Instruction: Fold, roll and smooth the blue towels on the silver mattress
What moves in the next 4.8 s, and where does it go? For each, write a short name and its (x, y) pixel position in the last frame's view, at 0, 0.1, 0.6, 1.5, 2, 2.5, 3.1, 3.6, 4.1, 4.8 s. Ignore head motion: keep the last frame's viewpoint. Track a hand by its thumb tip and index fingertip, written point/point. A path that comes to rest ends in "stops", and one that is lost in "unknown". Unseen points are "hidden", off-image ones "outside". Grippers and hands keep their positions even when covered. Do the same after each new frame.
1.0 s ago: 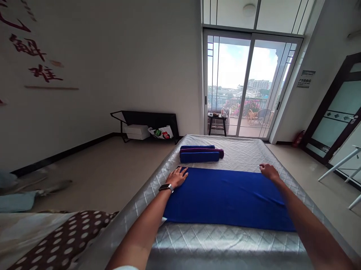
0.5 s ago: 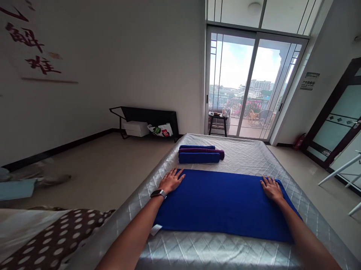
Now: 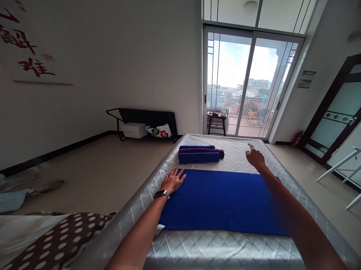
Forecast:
left hand: (185, 175)/(183, 168) (185, 175)/(184, 168) (185, 174)/(183, 168) (185, 174)/(184, 168) (185, 174)/(183, 168) (185, 174)/(183, 168) (185, 174)/(183, 168) (185, 187)/(187, 178) (183, 210)/(184, 195) (179, 212)/(181, 197)
right hand: (248, 151)/(250, 145) (232, 161)/(229, 158) (222, 179)/(222, 172) (202, 176)/(203, 169) (255, 181)/(257, 176) unknown

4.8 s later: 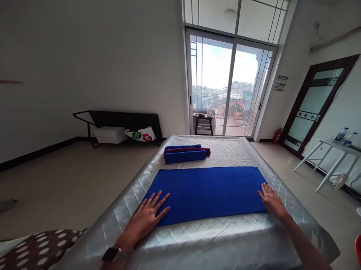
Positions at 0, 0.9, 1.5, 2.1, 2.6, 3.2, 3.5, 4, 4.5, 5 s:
large blue towel with white tag: (210, 192) (210, 192) (210, 192) (210, 192) (210, 192) (210, 192) (210, 192) (199, 191) (180, 194) (180, 196)
left hand: (166, 208)/(167, 194) (167, 209)/(167, 194) (172, 176)/(170, 170) (172, 175)/(167, 169) (175, 171)/(171, 166) (281, 211)/(277, 208) (281, 204)/(284, 209) (229, 194)/(231, 189) (133, 218)/(133, 216) (134, 219)/(134, 222)

